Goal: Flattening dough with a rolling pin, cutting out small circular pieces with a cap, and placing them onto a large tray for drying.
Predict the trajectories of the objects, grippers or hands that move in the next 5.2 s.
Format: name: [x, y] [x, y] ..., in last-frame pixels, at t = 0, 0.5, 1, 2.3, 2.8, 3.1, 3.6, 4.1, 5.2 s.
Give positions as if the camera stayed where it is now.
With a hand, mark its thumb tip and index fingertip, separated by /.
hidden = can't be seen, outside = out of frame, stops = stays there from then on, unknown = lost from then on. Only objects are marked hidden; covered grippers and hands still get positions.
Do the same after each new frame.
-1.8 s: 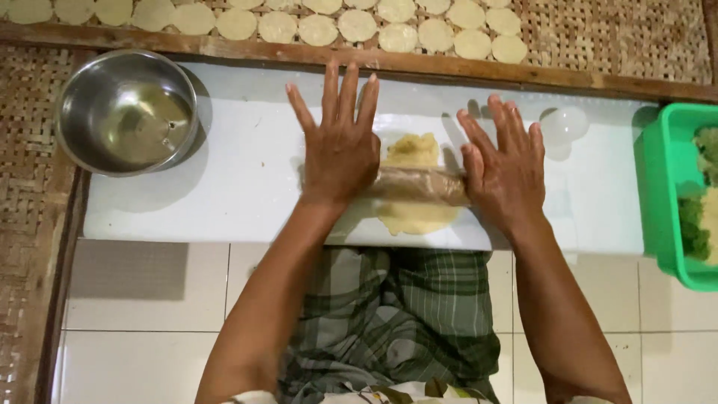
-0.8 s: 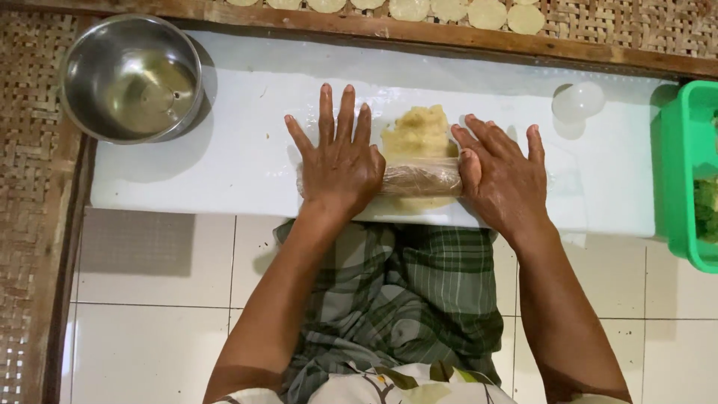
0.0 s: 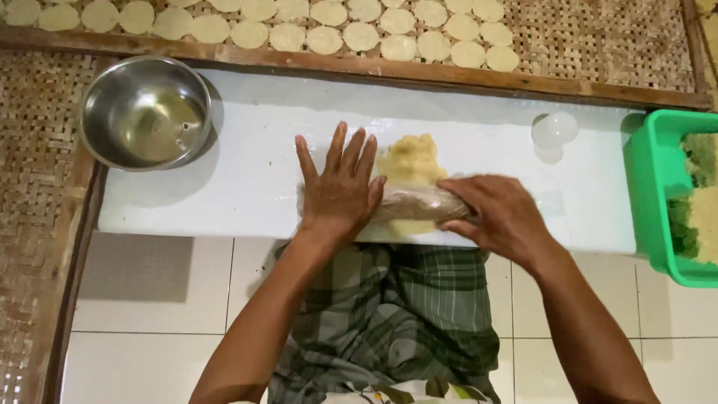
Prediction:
plastic-wrapped wooden rolling pin: [413, 202] [417, 170] [410, 150] [419, 199] [424, 210] [417, 185] [422, 211] [424, 211] [396, 148]
left hand: [381, 183]/[371, 144] [370, 142]/[371, 93] [332, 100]/[352, 53] [372, 202]/[356, 160] [382, 221]/[360, 175] [380, 159]/[367, 119] [373, 226]/[368, 184] [375, 233]/[373, 186] [333, 200]/[311, 145]
right hand: [443, 231]/[440, 183] [443, 159]/[439, 123] [450, 116]/[444, 83] [452, 205]/[463, 166] [456, 223]/[472, 180] [452, 167]/[455, 140] [453, 236]/[465, 189] [451, 239]/[469, 192] [421, 202]/[427, 190]

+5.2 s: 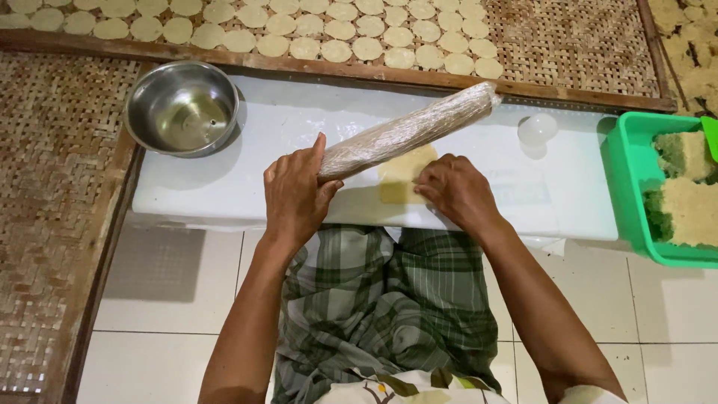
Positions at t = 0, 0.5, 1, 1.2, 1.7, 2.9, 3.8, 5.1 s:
plastic-wrapped wooden rolling pin: [395, 138] [413, 168] [414, 179] [414, 177] [413, 186] [404, 178] [410, 192] [423, 192]
left hand: [340, 187]/[321, 135] [357, 200]/[349, 148] [391, 152]/[375, 108] [380, 147]/[370, 106] [369, 178]/[358, 149] [362, 162]/[348, 133] [368, 199]/[351, 156] [389, 195]/[374, 153]
right hand: [418, 191]/[423, 181] [473, 174]/[461, 158] [453, 141]/[448, 123] [449, 140]/[442, 119] [449, 161]/[441, 136] [434, 146]/[424, 121] [438, 180]/[445, 147] [442, 188]/[454, 151]

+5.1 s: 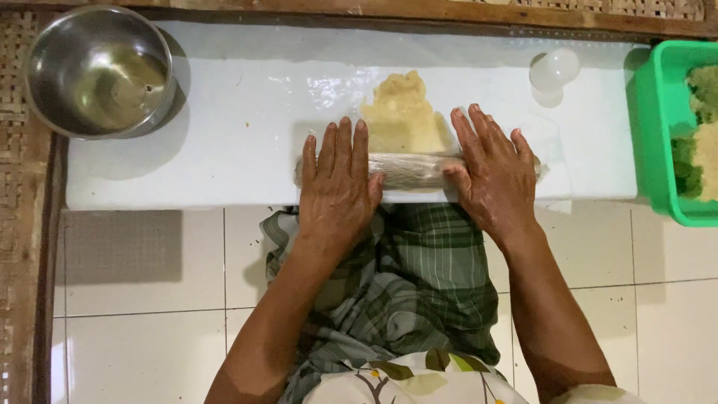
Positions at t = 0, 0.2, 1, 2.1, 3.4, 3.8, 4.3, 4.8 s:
plastic-wrapped wooden rolling pin: [418, 172] [418, 178] [404, 84] [392, 94] [400, 128] [400, 143] [403, 152] [400, 135]
piece of yellow dough: [405, 131] [405, 131] [405, 131] [402, 128] [400, 110] stops
left hand: [378, 176]/[358, 125] [377, 191]/[357, 139] [335, 147]/[306, 80] [322, 156]/[284, 82] [339, 104]/[320, 71] [337, 124]/[319, 91] [342, 136]/[324, 95] [344, 109]/[327, 60]
right hand: [441, 166]/[457, 116] [440, 184]/[462, 127] [437, 190]/[452, 156] [428, 139]/[423, 132] [446, 88]/[435, 57] [454, 107]/[440, 72] [453, 117]/[446, 79] [438, 91]/[434, 54]

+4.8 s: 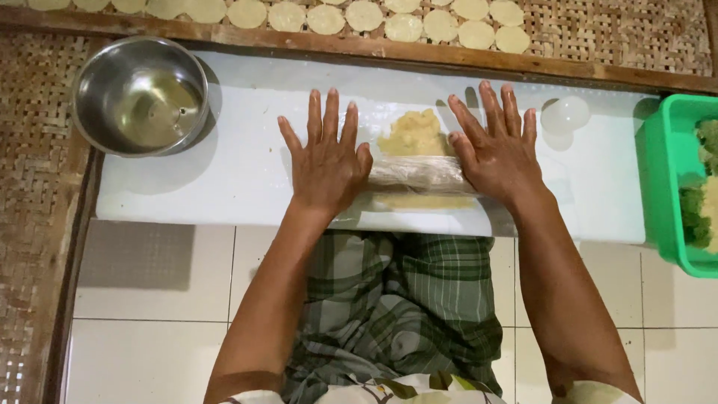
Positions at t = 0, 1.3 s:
right hand: [455, 137]/[453, 101] [472, 139]/[472, 99]

